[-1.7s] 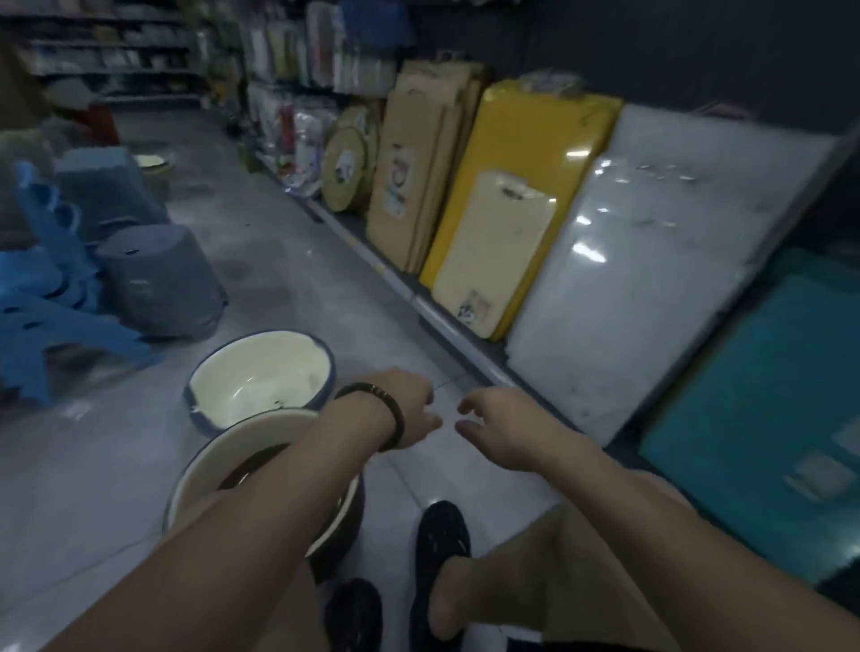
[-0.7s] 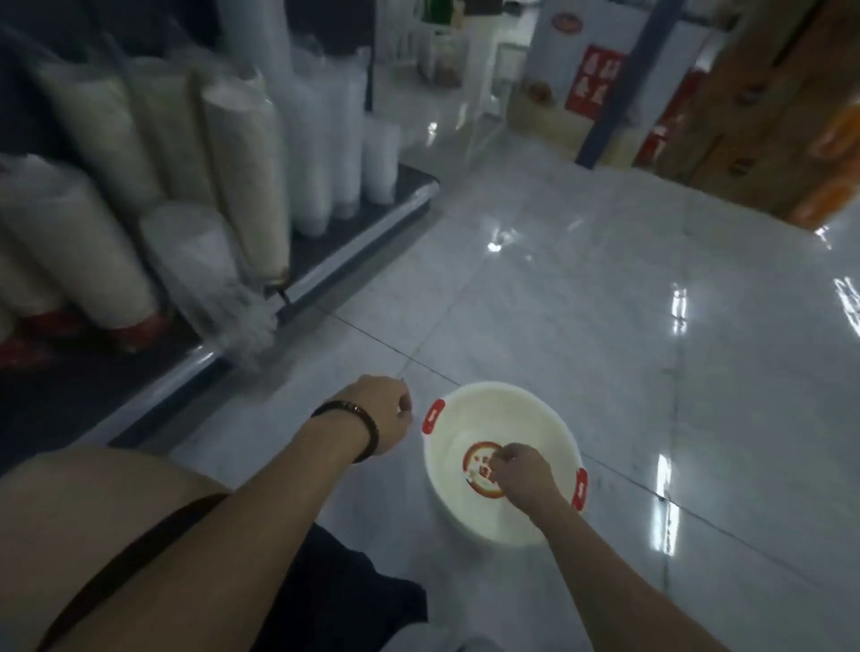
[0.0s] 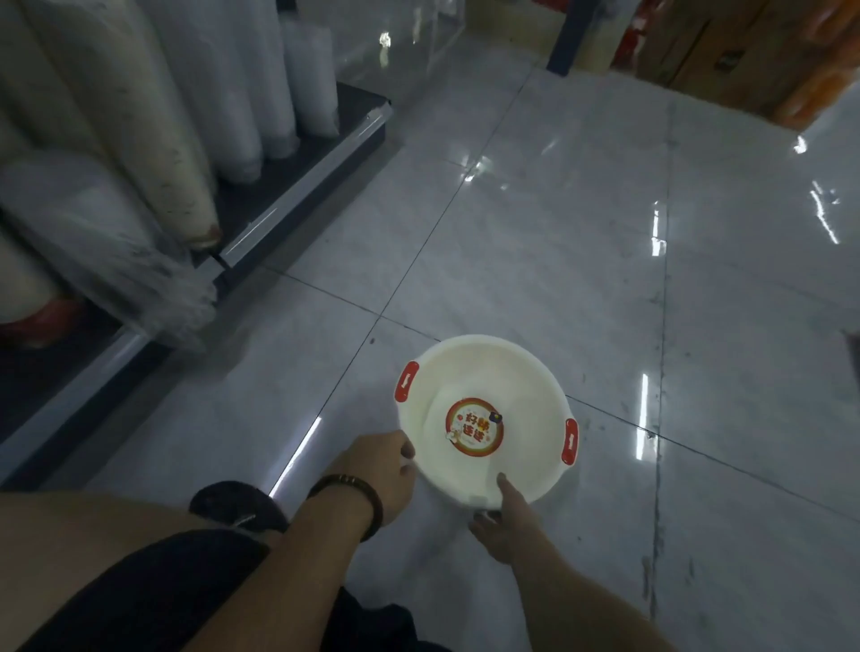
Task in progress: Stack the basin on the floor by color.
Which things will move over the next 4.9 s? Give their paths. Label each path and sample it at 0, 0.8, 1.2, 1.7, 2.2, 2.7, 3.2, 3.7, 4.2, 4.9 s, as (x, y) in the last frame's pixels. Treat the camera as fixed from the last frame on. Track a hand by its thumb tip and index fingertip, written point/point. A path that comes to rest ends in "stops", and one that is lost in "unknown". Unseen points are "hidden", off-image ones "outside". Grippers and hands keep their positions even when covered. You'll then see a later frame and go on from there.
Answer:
white basin with red handles: (486, 419) (438, 393) (135, 316) hidden hidden hidden hidden hidden hidden hidden
left hand: (408, 465)/(408, 455) (355, 409)/(315, 420) outside unknown
right hand: (491, 474)/(494, 496) (479, 455)/(486, 454) (301, 406)/(308, 397) unknown

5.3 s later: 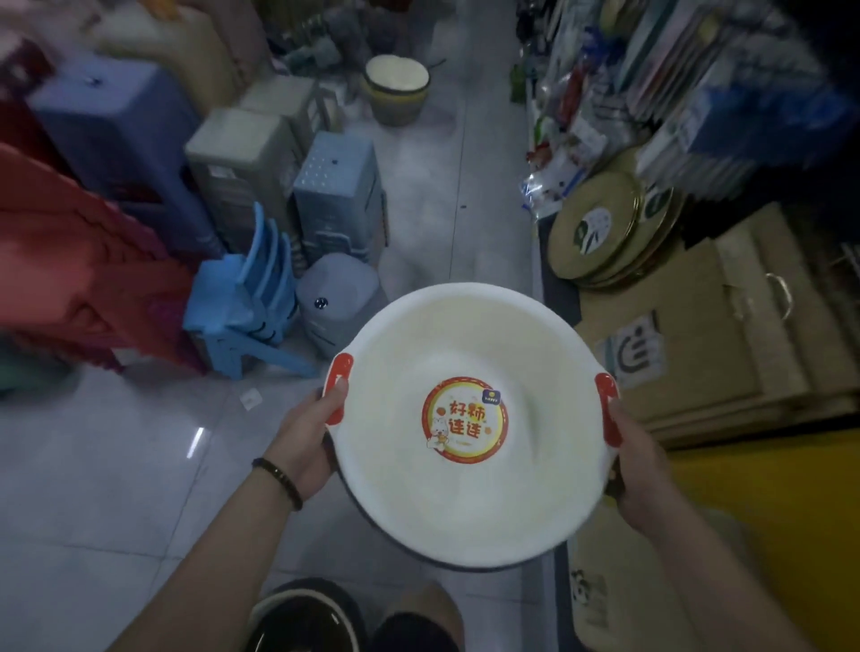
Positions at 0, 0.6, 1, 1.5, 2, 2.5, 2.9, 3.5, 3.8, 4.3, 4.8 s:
white basin with red handles: (472, 423) (487, 157) (550, 16) outside outside outside outside (399, 24) (400, 30) outside hidden
cream basin with dark blue exterior: (450, 566) (511, 71) outside outside hidden hidden hidden hidden hidden hidden hidden
left hand: (351, 383)/(365, 384) (386, 117)/(394, 135) outside/(467, 5) outside outside outside outside (390, 41)/(382, 50) (392, 47)/(387, 57) outside outside
right hand: (608, 393)/(585, 402) (608, 134)/(595, 158) outside outside outside outside outside (414, 22)/(410, 22) (416, 26)/(413, 29) outside outside

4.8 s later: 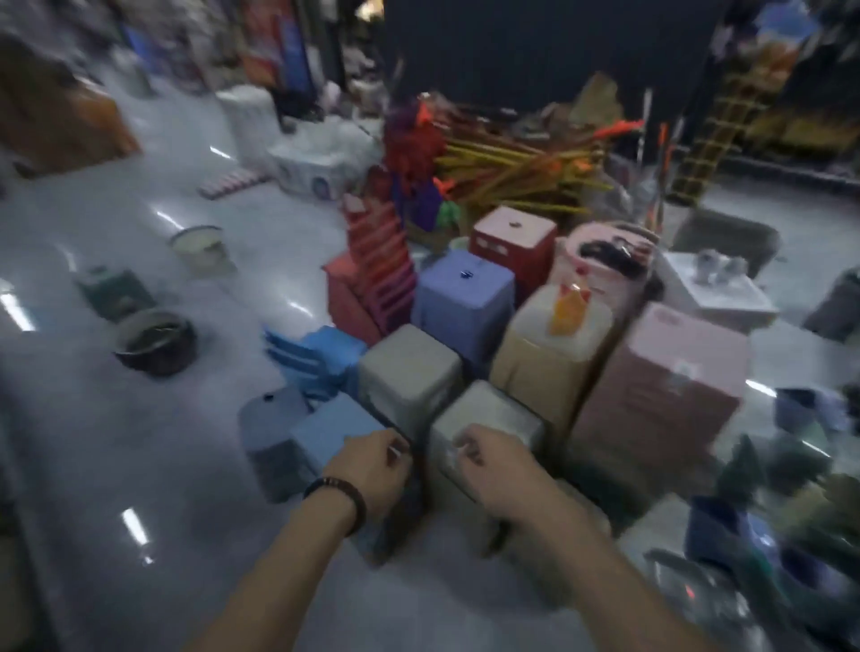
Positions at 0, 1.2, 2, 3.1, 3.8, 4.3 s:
beige basin with light blue rim: (200, 249) (200, 249) (200, 249) (200, 249) (180, 255) (189, 214)
left hand: (408, 452)/(405, 450) outside (45, 172)/(50, 173) (125, 178)/(124, 183) (154, 219)/(160, 224) (159, 181)/(166, 185)
right hand: (457, 453)/(454, 450) (24, 234)/(35, 235) (75, 165)/(83, 168) (172, 181)/(173, 184) (195, 225)/(197, 242) (200, 178)/(195, 187)

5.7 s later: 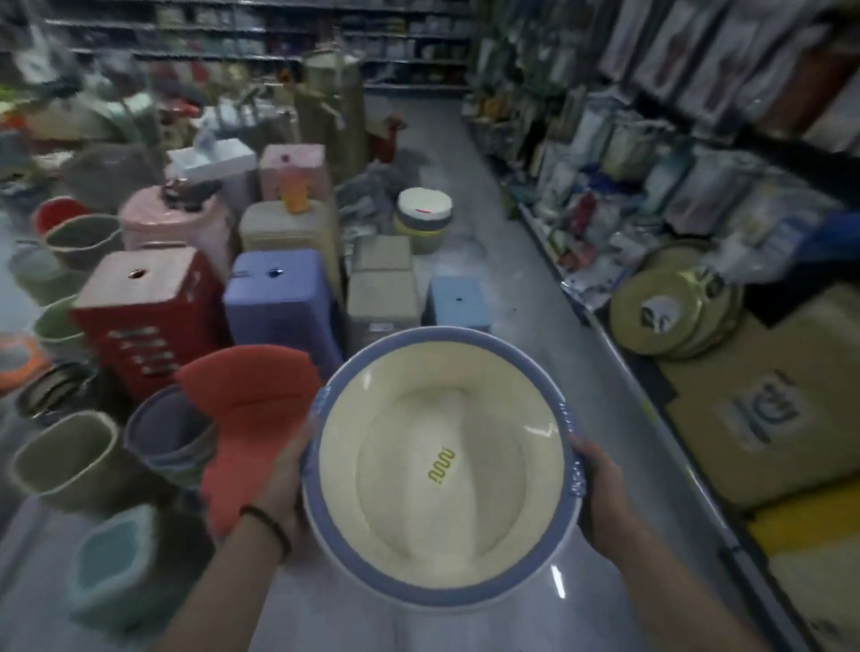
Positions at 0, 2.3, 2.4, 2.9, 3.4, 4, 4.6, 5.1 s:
beige basin with light blue rim: (443, 467) (531, 154) (524, 151) (473, 168) (445, 207) (434, 208) stops
left hand: (320, 426)/(338, 436) (505, 117)/(503, 131) (499, 118)/(496, 131) (463, 149)/(462, 153) (441, 195)/(438, 197) (454, 149)/(453, 156) (520, 140)/(519, 145) (629, 183)/(627, 189)
right hand: (560, 444)/(536, 450) (560, 117)/(557, 124) (554, 116)/(551, 120) (486, 130)/(482, 136) (454, 176)/(450, 177) (460, 150)/(454, 154) (504, 137)/(500, 142) (596, 171)/(590, 182)

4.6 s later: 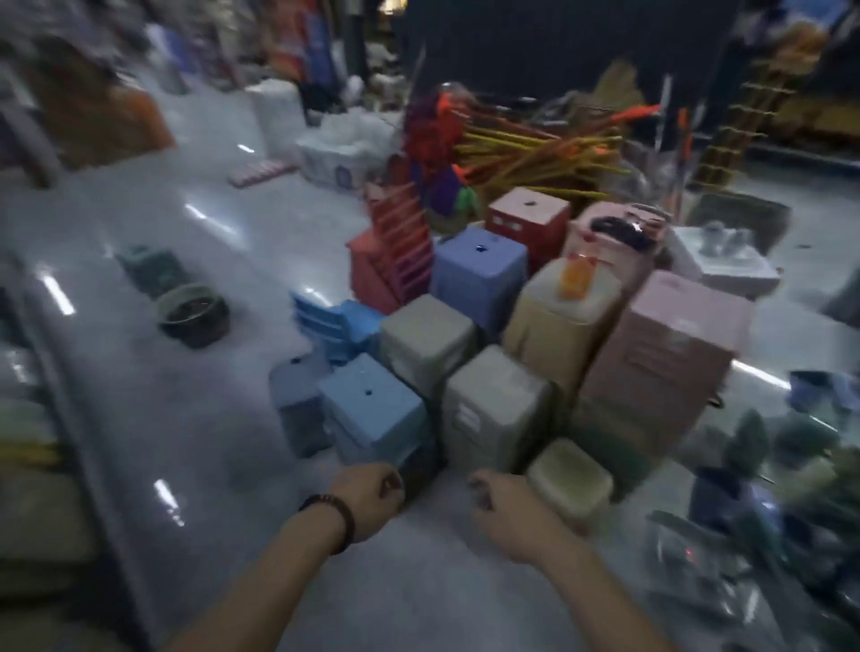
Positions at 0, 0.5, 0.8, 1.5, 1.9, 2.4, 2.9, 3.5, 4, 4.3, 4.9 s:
dark brown panda basin: (193, 315) (193, 315) (193, 315) (193, 315) (193, 315) (193, 315) (169, 326) (155, 264) (130, 219) (114, 242) (124, 355)
left hand: (401, 486)/(402, 490) (78, 424)/(87, 423) (67, 345)/(71, 348) (6, 262)/(10, 267) (33, 247)/(37, 251) (103, 284)/(101, 295) (129, 300)/(141, 311) (113, 232)/(120, 242) (96, 158)/(113, 173) (83, 168)/(90, 178) (133, 248)/(141, 275)
right hand: (470, 503)/(467, 488) (155, 397)/(172, 398) (117, 316)/(132, 321) (48, 245)/(62, 249) (90, 235)/(96, 240) (170, 278)/(170, 283) (193, 303)/(189, 312) (161, 235)/(173, 255) (88, 185)/(106, 208) (20, 213)/(55, 237) outside/(4, 357)

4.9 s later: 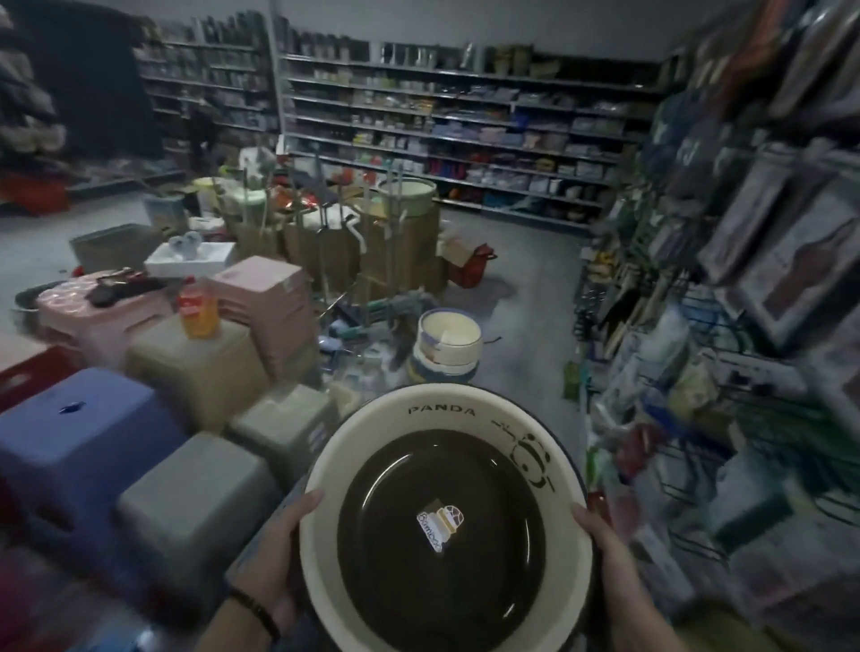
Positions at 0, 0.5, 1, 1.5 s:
dark brown panda basin: (445, 528) (528, 364) (518, 301) (497, 267)
left hand: (327, 494)/(353, 505) (469, 321)/(478, 338) (476, 284)/(475, 289) (464, 256)/(466, 260)
right hand: (562, 508)/(539, 519) (599, 355)/(585, 366) (564, 288)/(558, 297) (531, 255)/(526, 264)

